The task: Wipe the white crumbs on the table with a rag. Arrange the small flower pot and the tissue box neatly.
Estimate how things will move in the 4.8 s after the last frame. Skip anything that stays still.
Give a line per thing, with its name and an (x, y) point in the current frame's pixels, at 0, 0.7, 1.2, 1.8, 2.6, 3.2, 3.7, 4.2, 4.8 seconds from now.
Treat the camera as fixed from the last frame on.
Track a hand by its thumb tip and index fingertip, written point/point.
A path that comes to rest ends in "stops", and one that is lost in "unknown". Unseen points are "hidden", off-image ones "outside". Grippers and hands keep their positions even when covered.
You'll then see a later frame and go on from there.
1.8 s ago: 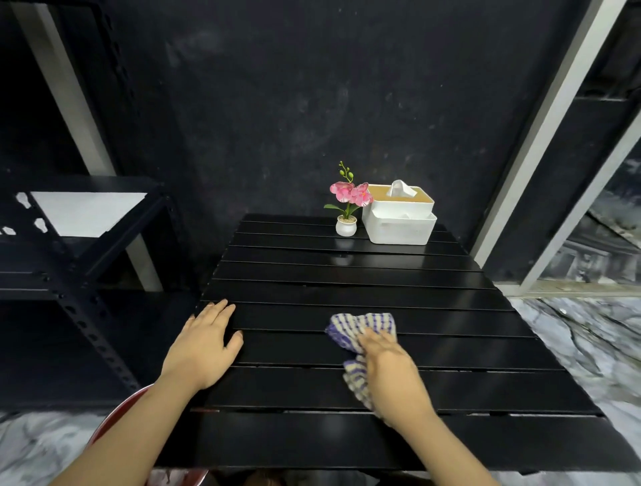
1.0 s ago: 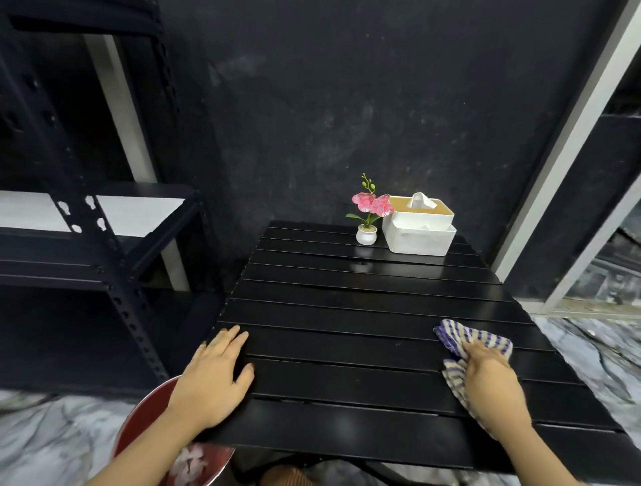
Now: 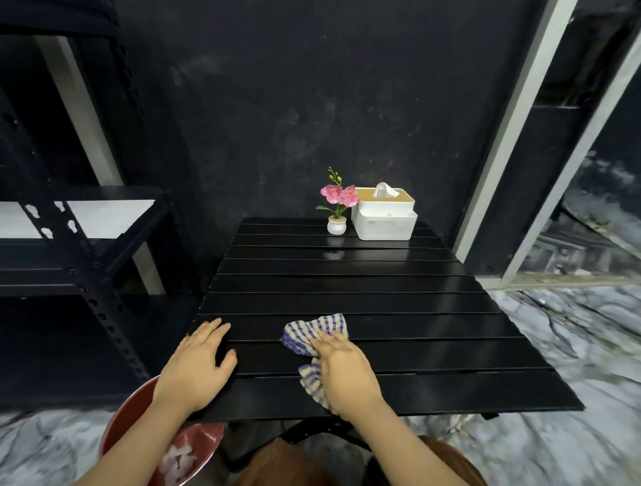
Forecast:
purple and white striped rag: (314, 343) (461, 334) (485, 334) (486, 333) (480, 320) stops
small white pot with pink orchid: (338, 211) (338, 211) (338, 211) (338, 211) (338, 211) (338, 211) (339, 208) (336, 211) (319, 230)
left hand: (234, 345)/(228, 315) (235, 348)/(230, 319) (235, 349)/(231, 319) (236, 348)/(231, 317) (323, 275)/(313, 254) (342, 236)/(327, 224) (349, 221)/(329, 218) (344, 222)/(329, 221) (327, 244)/(314, 238)
right hand: (321, 355)/(311, 330) (477, 345)/(462, 328) (504, 344)/(486, 330) (501, 342)/(486, 331) (362, 266)/(364, 247) (345, 258)/(351, 244) stops

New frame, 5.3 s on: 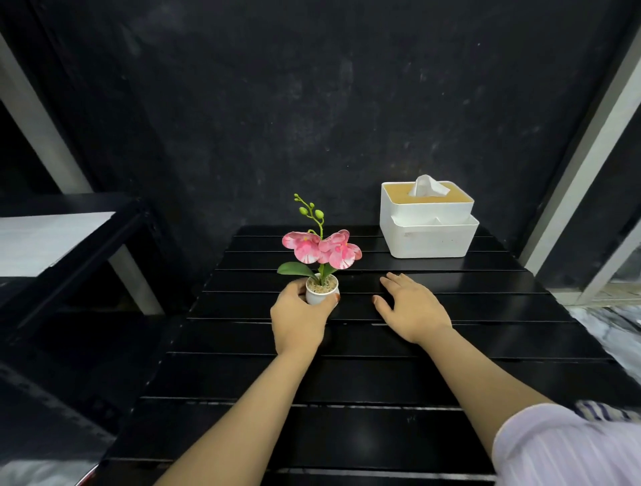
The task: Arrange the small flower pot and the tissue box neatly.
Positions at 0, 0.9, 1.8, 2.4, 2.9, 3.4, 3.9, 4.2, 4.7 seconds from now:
white tissue box with wooden lid: (428, 220) (428, 220) (428, 220) (428, 220) (429, 217) (431, 220) (447, 241) (452, 259) (453, 281)
left hand: (338, 292)/(317, 283) (339, 295)/(315, 284) (390, 321)/(369, 296) (435, 234)/(406, 207) (432, 226)/(404, 195) (425, 229)/(398, 197) (438, 253)/(410, 214) (439, 276)/(409, 229) (437, 301)/(407, 244)
right hand: (374, 295)/(380, 275) (374, 295)/(381, 274) (436, 327)/(442, 290) (469, 245)/(477, 215) (450, 228)/(471, 193) (451, 228)/(471, 197) (466, 253)/(494, 218) (470, 272)/(494, 238) (473, 309)/(502, 263)

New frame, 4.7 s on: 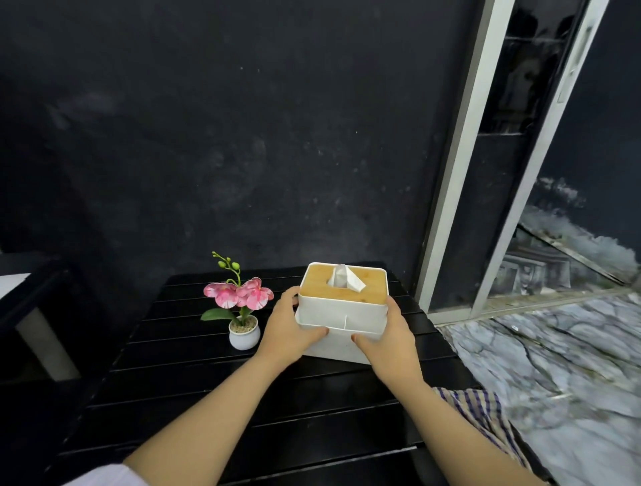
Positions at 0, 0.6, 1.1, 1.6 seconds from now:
white tissue box with wooden lid: (343, 311) (343, 312) (334, 305) (325, 296)
left hand: (328, 328)/(307, 285) (330, 330)/(300, 283) (321, 324)/(300, 287) (314, 314)/(295, 281)
right hand: (351, 331)/(368, 294) (357, 341)/(374, 293) (356, 328)/(371, 280) (348, 315)/(360, 270)

